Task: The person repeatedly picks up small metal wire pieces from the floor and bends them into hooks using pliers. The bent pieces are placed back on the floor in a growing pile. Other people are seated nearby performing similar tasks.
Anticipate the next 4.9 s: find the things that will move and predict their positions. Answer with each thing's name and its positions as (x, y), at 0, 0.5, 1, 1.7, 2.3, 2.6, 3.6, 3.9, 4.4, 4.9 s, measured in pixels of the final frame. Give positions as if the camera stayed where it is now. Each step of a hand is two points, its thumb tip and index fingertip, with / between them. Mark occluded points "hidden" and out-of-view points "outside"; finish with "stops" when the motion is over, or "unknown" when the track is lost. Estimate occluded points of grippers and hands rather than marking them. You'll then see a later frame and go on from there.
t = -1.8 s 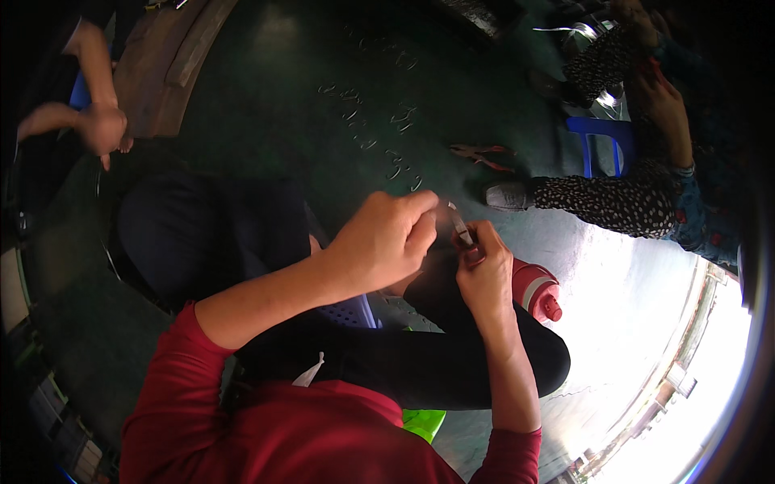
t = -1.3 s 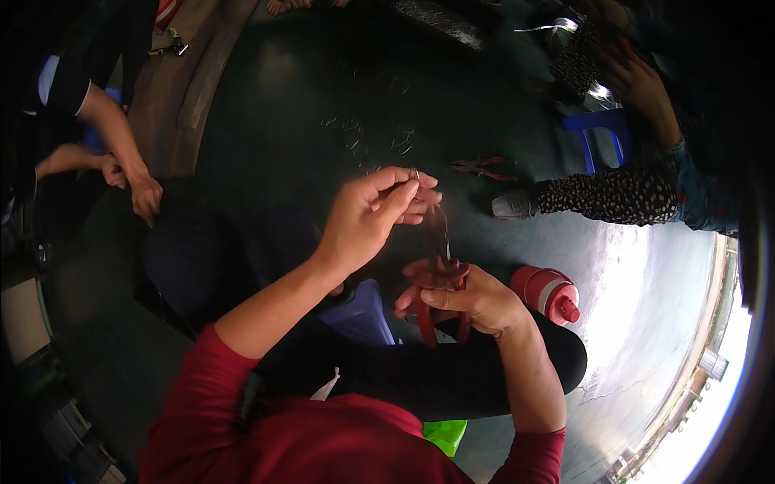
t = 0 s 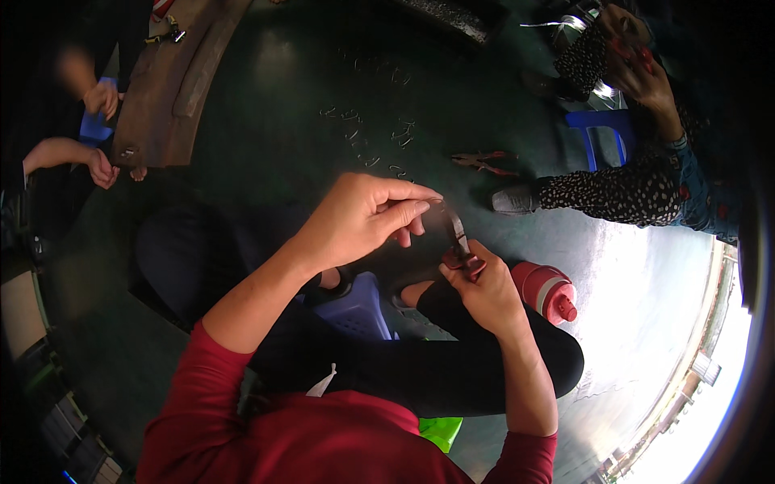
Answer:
red-handled pliers: (461, 248) (462, 238) (465, 231) (466, 240) (468, 242) (468, 247) (461, 242) (476, 235) (484, 253) (461, 244)
small metal wire hook: (430, 201) (434, 190) (434, 190) (428, 198) (432, 204) (435, 209) (433, 204) (425, 189) (424, 176) (420, 181)
left hand: (421, 202)/(437, 202) (419, 187)/(444, 191) (419, 190)/(441, 191) (414, 190)/(437, 197) (419, 192)/(435, 203) (421, 208)/(440, 212) (422, 213)/(438, 208) (418, 204)/(430, 191) (420, 180)/(421, 188) (416, 191)/(422, 197)
right hand: (444, 269)/(451, 262) (446, 258)/(447, 248) (448, 245)/(454, 240) (447, 256)/(455, 247) (452, 263)/(458, 252) (448, 266)/(455, 257) (447, 252)/(456, 245) (465, 261)/(468, 243) (497, 274)/(497, 255) (441, 263)/(443, 248)

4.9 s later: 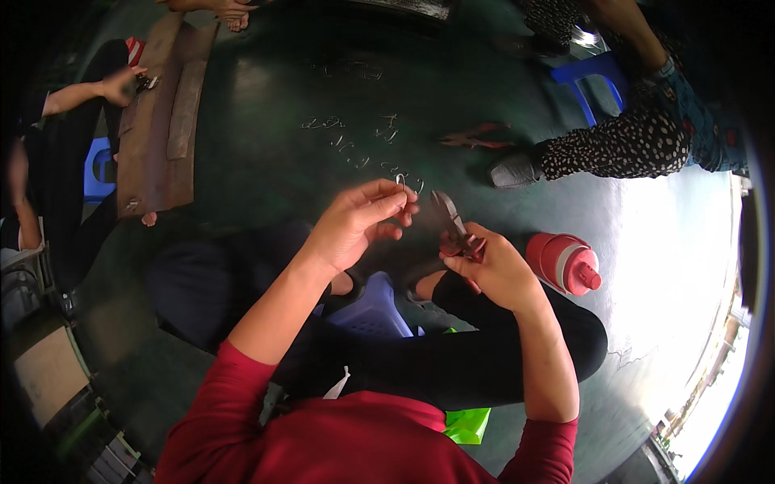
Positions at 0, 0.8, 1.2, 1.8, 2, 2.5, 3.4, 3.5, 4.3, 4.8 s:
red-handled pliers: (461, 237) (420, 246) (443, 221) (445, 222) (451, 226) (453, 222) (442, 227) (440, 227) (440, 225) (433, 239)
small metal wire hook: (402, 184) (377, 180) (392, 173) (399, 172) (407, 178) (401, 180) (384, 173) (386, 174) (394, 181) (398, 185)
left hand: (400, 196)/(408, 199) (385, 183)/(392, 174) (353, 153)/(380, 175) (382, 173)/(375, 210) (386, 179)/(379, 220) (380, 173)/(370, 216) (383, 175)/(386, 175) (384, 177)/(386, 178) (390, 184)/(389, 183) (396, 183)/(421, 175)
right hand: (443, 261)/(445, 244) (400, 270)/(400, 262) (424, 242)/(438, 236) (426, 241)/(438, 231) (441, 241)/(451, 222) (458, 233)/(460, 213) (462, 244)/(452, 212) (466, 243)/(454, 209) (467, 244)/(458, 209) (433, 255)/(445, 238)

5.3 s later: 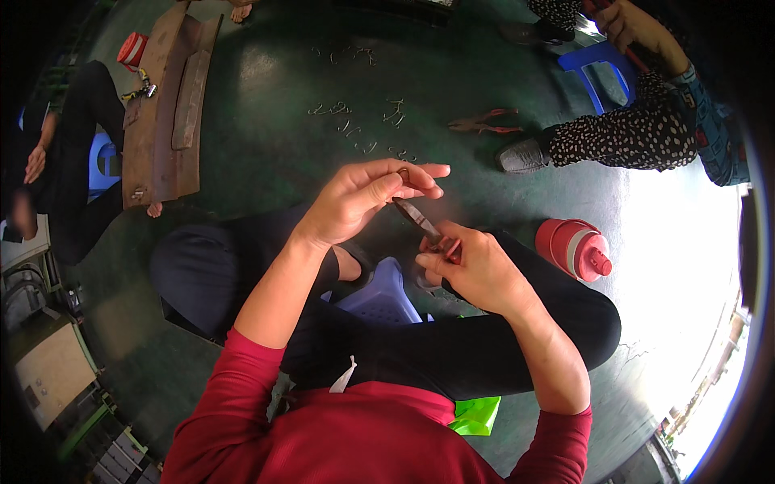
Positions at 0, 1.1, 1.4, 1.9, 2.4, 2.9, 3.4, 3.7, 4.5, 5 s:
red-handled pliers: (435, 237) (471, 238) (472, 249) (464, 265) (480, 244) (464, 214) (429, 231) (457, 227) (442, 233) (453, 223)
small metal wire hook: hidden hidden hidden (426, 173) (440, 144) (403, 127) (371, 147) (394, 161) (390, 163) (406, 171)
left hand: (398, 175)/(426, 185) (391, 8)/(392, 8) (388, 89)/(391, 83) (424, 178)/(420, 173) (435, 148)/(435, 150) (401, 119)/(410, 112) (369, 143)/(376, 135) (383, 155)/(391, 147) (383, 159)/(393, 148) (389, 165)/(372, 214)
right hand: (424, 258)/(431, 249) (486, 253)/(491, 234) (492, 267)/(494, 248) (474, 271)/(483, 260) (494, 265)/(499, 244) (449, 234)/(451, 226) (413, 243)/(405, 240) (440, 248)/(442, 234) (419, 249)/(421, 251) (430, 241)/(448, 237)

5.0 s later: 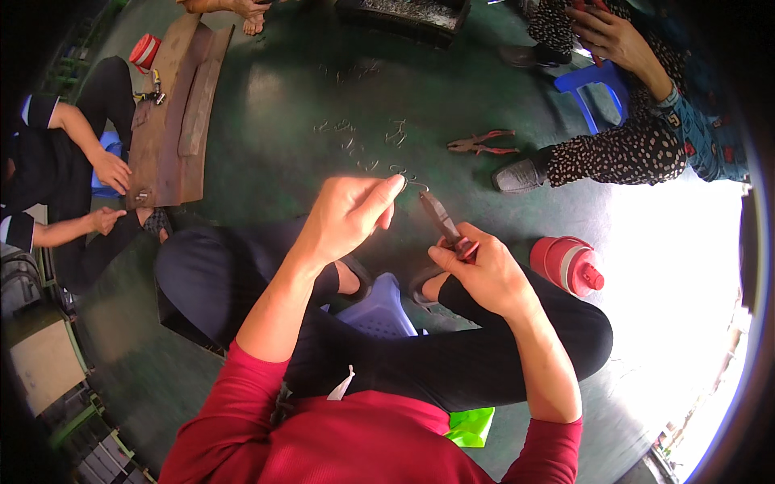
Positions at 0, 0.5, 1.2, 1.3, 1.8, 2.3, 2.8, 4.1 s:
red-handled pliers: (454, 235) (462, 229) (465, 238) (466, 240) (464, 232) (462, 235) (473, 238) (445, 254)
small metal wire hook: (412, 184) (411, 183) (413, 203) (422, 204) (425, 199) (427, 203) (433, 211) (409, 174)
left hand: (398, 178)/(378, 224) (396, 173)/(387, 227) (390, 170)/(403, 192) (404, 195)/(419, 193) (410, 206)/(437, 199) (411, 210)/(440, 204) (417, 220)/(435, 212) (398, 175)/(414, 165)
right hand: (433, 251)/(449, 249) (458, 239)/(461, 219) (460, 254)/(465, 240) (457, 256)/(462, 244) (447, 258)/(449, 246) (447, 261)/(450, 247) (466, 253)/(466, 240) (429, 287)/(416, 254)

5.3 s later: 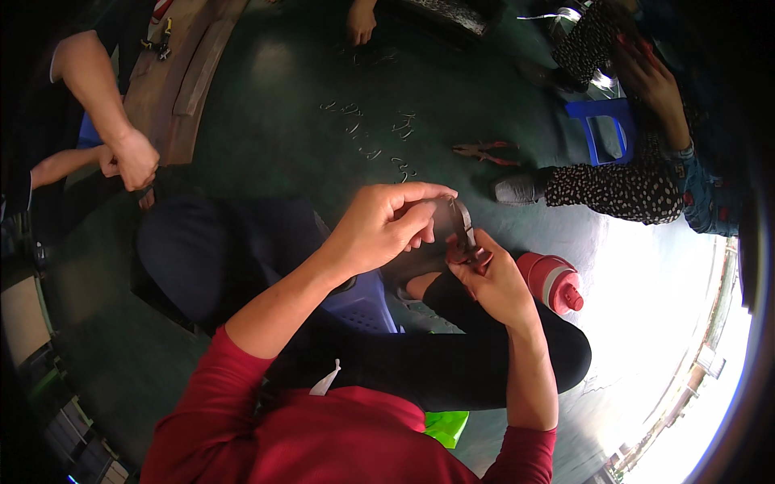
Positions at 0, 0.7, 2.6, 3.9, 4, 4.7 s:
red-handled pliers: (466, 240) (474, 244) (470, 260) (490, 241) (494, 241) (462, 242)
small metal wire hook: hidden hidden hidden (454, 151) (465, 155) (432, 199)
left hand: (431, 206)/(451, 197) (433, 217)/(456, 211) (384, 91)/(380, 86) (459, 148)/(465, 151) (468, 158)/(479, 155) (424, 207)/(445, 200)
right hand: (449, 263)/(452, 247) (458, 260)/(462, 251) (469, 265)/(473, 250) (479, 257)/(476, 252) (482, 254)/(476, 252) (448, 265)/(451, 251)

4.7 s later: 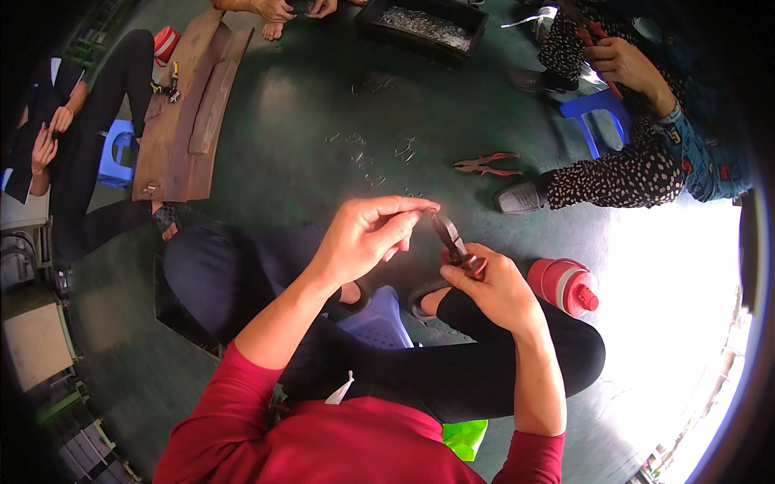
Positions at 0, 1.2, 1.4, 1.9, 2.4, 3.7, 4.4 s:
red-handled pliers: (458, 249) (466, 261) (470, 263) (473, 260) (470, 254) (463, 262) (468, 261)
small metal wire hook: (423, 211) (430, 222) (435, 231) (441, 236) (440, 232) (425, 214) (438, 225)
left hand: (413, 217)/(433, 209) (415, 228)/(436, 220) (416, 238)/(437, 231) (422, 251)/(433, 246) (425, 242)/(438, 231) (388, 181)/(412, 182) (420, 234)/(444, 225)
right hand: (445, 271)/(449, 260) (444, 287)/(457, 274) (451, 281)/(463, 271) (462, 268)/(467, 260) (474, 265)/(468, 245) (440, 284)/(446, 277) (457, 275)/(460, 266)

